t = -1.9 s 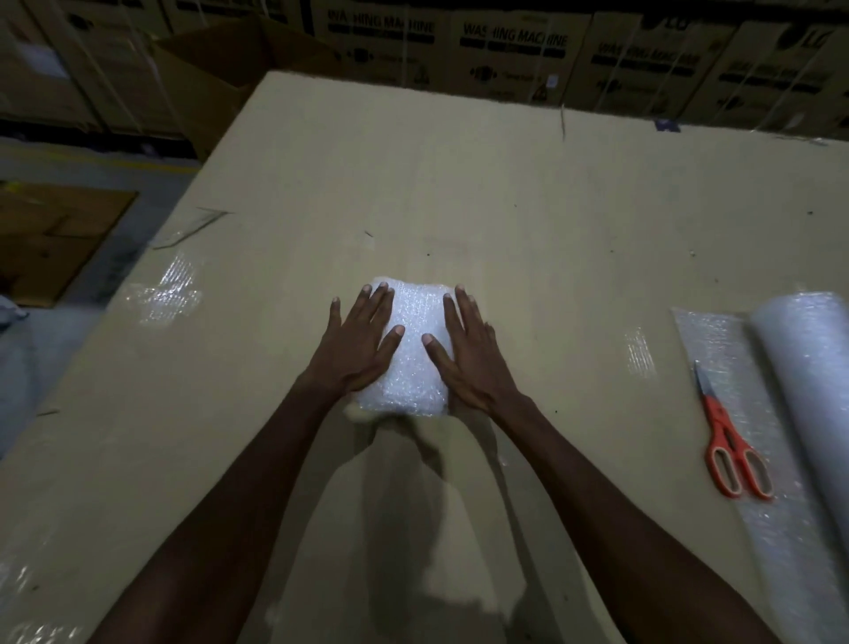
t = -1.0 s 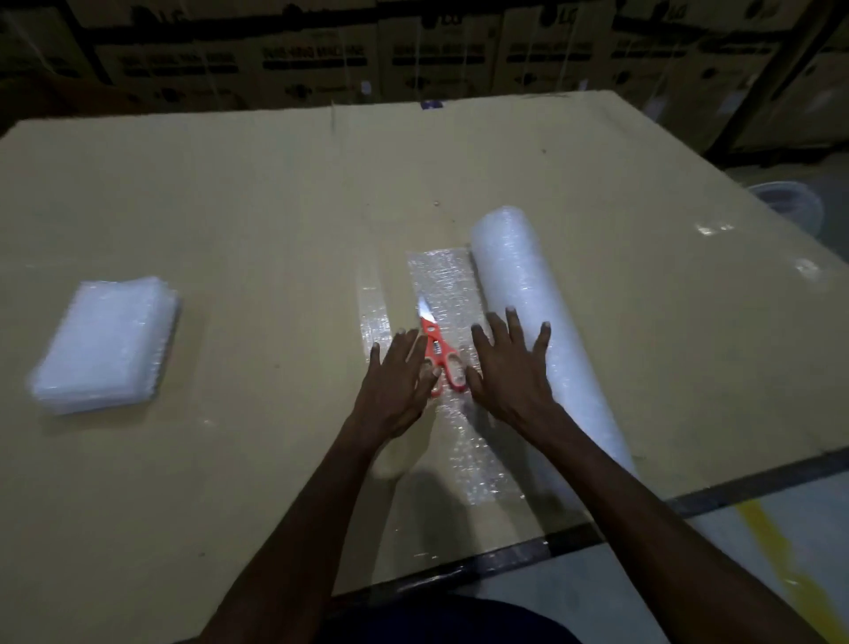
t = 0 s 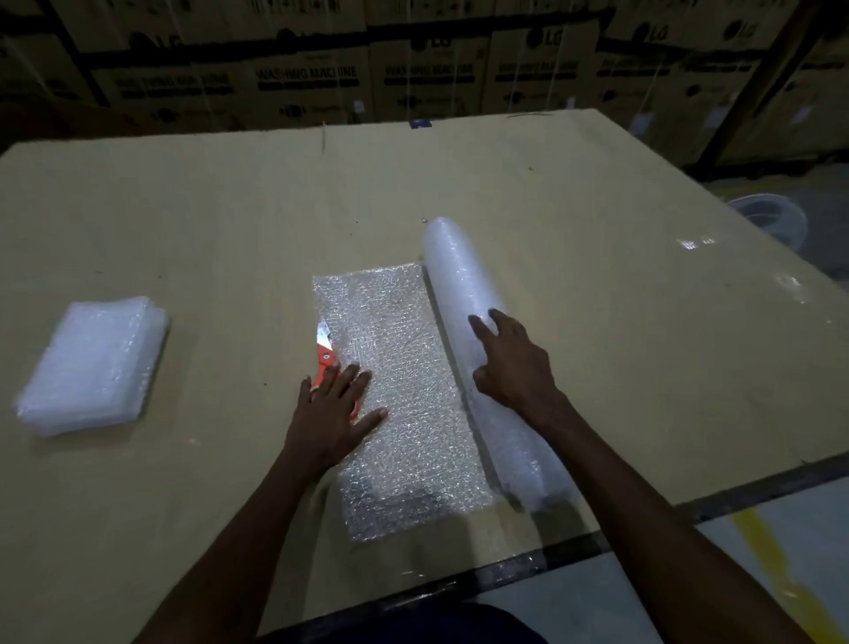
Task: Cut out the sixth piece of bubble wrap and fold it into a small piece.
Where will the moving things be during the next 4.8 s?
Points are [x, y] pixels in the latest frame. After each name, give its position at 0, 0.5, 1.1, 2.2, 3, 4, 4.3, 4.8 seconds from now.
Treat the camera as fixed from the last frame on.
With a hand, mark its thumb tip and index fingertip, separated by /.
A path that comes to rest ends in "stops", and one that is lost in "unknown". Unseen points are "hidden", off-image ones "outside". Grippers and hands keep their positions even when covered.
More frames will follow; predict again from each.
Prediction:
orange-handled scissors: [326, 359] [302, 362] [301, 361] [333, 353] [445, 526] [469, 609] [470, 599] [468, 597]
bubble wrap roll: [494, 359] [508, 357] stops
left hand: [382, 409]/[367, 371] [353, 414]/[343, 375] [338, 404]/[320, 361] [272, 429]/[255, 390] [379, 477]/[357, 424] [383, 461]/[361, 415] stops
right hand: [484, 369]/[477, 317] [492, 371]/[515, 316] [444, 372]/[467, 319] [319, 365]/[314, 373] [437, 546]/[431, 572] [456, 626]/outside [455, 615]/outside [453, 619]/outside

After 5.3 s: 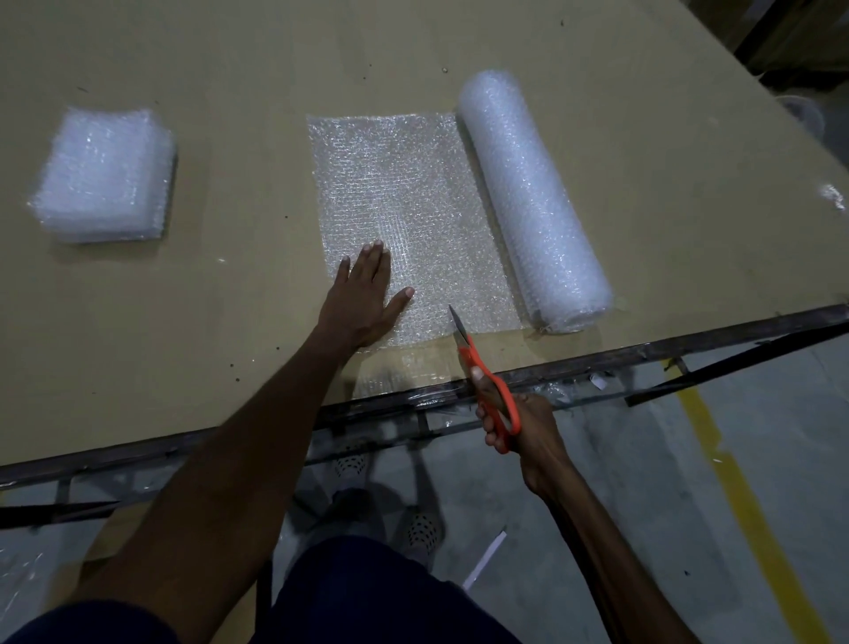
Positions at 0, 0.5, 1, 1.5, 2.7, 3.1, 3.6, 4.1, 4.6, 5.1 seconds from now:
orange-handled scissors: [480, 373] [470, 351] [468, 347] [463, 332] [451, 299] [445, 278] [444, 273] [433, 257] [430, 249] [430, 245]
left hand: [408, 291]/[383, 253] [407, 292]/[383, 254] [406, 290]/[383, 253] [407, 290]/[383, 252] [408, 294]/[384, 254] [407, 238]/[385, 208] [395, 243]/[377, 211] [395, 241]/[377, 210] [395, 236]/[376, 206] [380, 206]/[363, 181]
right hand: [472, 373]/[475, 407] [457, 356]/[467, 389] [451, 345]/[464, 377] [449, 328]/[460, 365] [432, 302]/[454, 333] [428, 283]/[448, 314] [423, 275]/[443, 306] [416, 259]/[437, 294] [415, 251]/[429, 286] [416, 251]/[430, 276]

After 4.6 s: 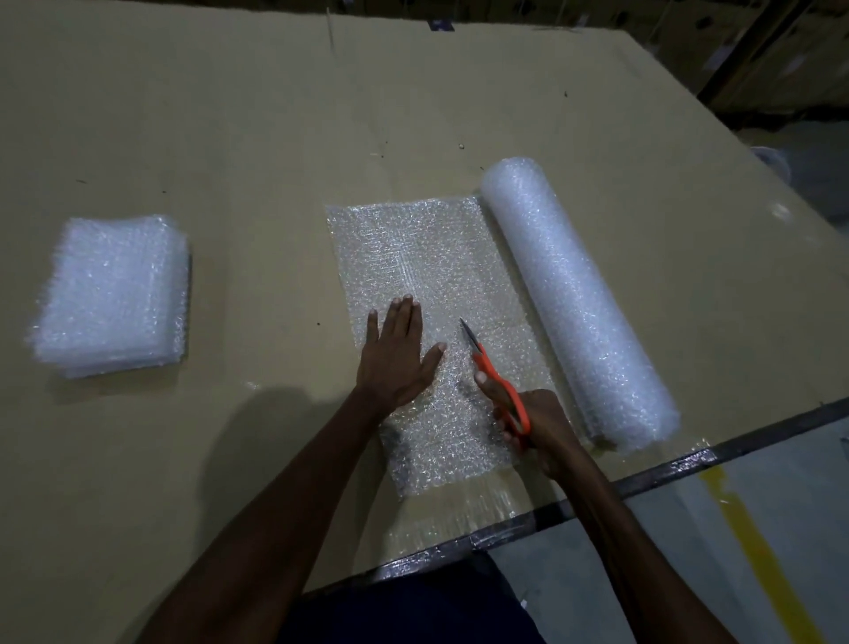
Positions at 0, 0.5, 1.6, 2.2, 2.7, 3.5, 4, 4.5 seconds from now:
orange-handled scissors: [491, 373] [488, 366] [484, 360] [476, 347] [471, 335] [464, 329] [459, 318] [455, 308]
left hand: [439, 343]/[412, 305] [418, 307]/[394, 274] [413, 304]/[389, 271] [412, 305]/[389, 271] [412, 304]/[387, 268] [402, 278]/[378, 248] stops
right hand: [476, 377]/[491, 413] [475, 375]/[490, 400] [471, 359]/[473, 394] [460, 345]/[471, 383] [455, 332]/[466, 373] [446, 329]/[461, 365] [443, 320]/[461, 356] [439, 312]/[452, 344]

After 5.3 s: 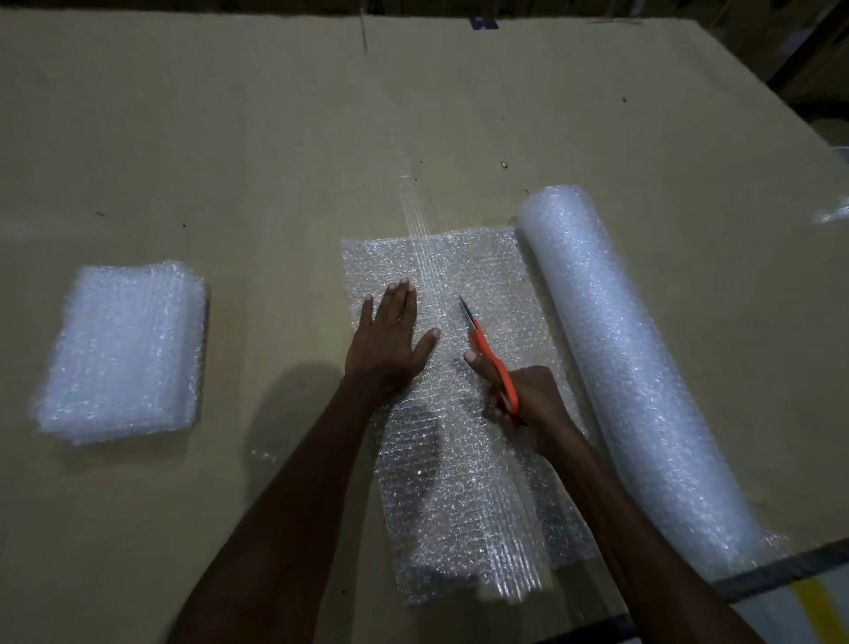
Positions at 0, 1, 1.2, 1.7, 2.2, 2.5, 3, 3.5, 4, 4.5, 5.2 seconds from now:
orange-handled scissors: [488, 353] [480, 330] [476, 319] [469, 307] [467, 300] [465, 291] [460, 284] [458, 278] [455, 268] [470, 287] [499, 369]
bubble wrap piece: hidden hidden hidden hidden hidden hidden hidden hidden hidden [432, 415] [397, 454]
left hand: [433, 330]/[409, 289] [432, 336]/[407, 294] [432, 337]/[407, 295] [430, 338]/[405, 299] [431, 338]/[406, 298] [432, 338]/[405, 297] [431, 338]/[406, 297] [432, 336]/[407, 295] [432, 337]/[407, 296] [429, 342]/[405, 304] [407, 383]/[380, 338]
right hand: [465, 355]/[481, 394] [457, 330]/[475, 367] [454, 315]/[467, 356] [451, 308]/[462, 345] [448, 302]/[462, 341] [448, 288]/[461, 327] [442, 284]/[457, 319] [442, 277]/[456, 311] [438, 263]/[450, 298] [455, 299]/[474, 329] [491, 378]/[513, 400]

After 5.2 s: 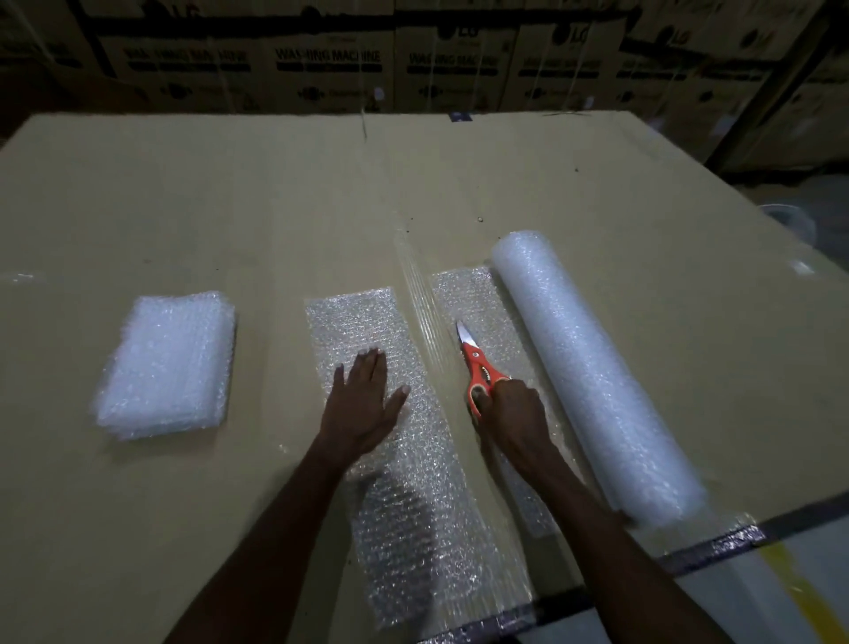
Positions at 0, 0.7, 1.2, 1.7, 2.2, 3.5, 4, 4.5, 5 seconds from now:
orange-handled scissors: [479, 368] [476, 392] stops
bubble wrap piece: [395, 449] [390, 446] [375, 441] [355, 408] [354, 414] [346, 341] [345, 337] stops
left hand: [403, 385]/[380, 351] [420, 452]/[389, 410] [394, 526]/[365, 477] [356, 490]/[329, 427] [360, 547]/[344, 521] [297, 304]/[293, 299] [295, 281]/[289, 277] [320, 327]/[318, 320] [321, 347]/[310, 323]
right hand: [473, 377]/[494, 400] [459, 462]/[462, 452] [410, 529]/[420, 461] [375, 487]/[397, 433] [402, 543]/[402, 529] [382, 295]/[386, 292] [376, 281]/[381, 280] [345, 320]/[351, 313] [340, 349]/[351, 310]

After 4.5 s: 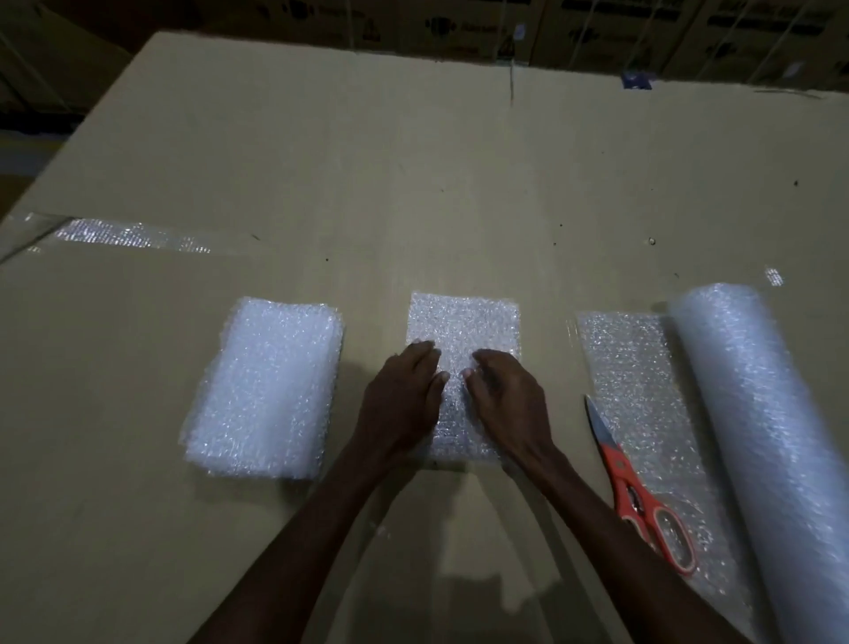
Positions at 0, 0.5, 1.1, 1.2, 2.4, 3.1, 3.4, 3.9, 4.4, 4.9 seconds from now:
bubble wrap piece: [460, 376] [462, 378] [462, 387] [461, 386] [464, 361] [478, 364] [486, 372] [520, 392] [526, 443] [344, 385]
left hand: [441, 372]/[435, 354] [435, 394]/[423, 354] [434, 463]/[430, 441] [436, 470]/[430, 440] [417, 335]/[402, 299] [447, 357]/[432, 345] [466, 376]/[440, 370] [479, 390]/[447, 376] [497, 448]/[487, 431] [305, 386]/[292, 382]
right hand: [472, 369]/[476, 353] [459, 404]/[477, 351] [486, 473]/[489, 454] [490, 464]/[489, 453] [502, 337]/[513, 332] [529, 352]/[539, 353] [508, 359]/[522, 384] [528, 393]/[526, 384] [548, 447]/[540, 430] [382, 398]/[397, 387]

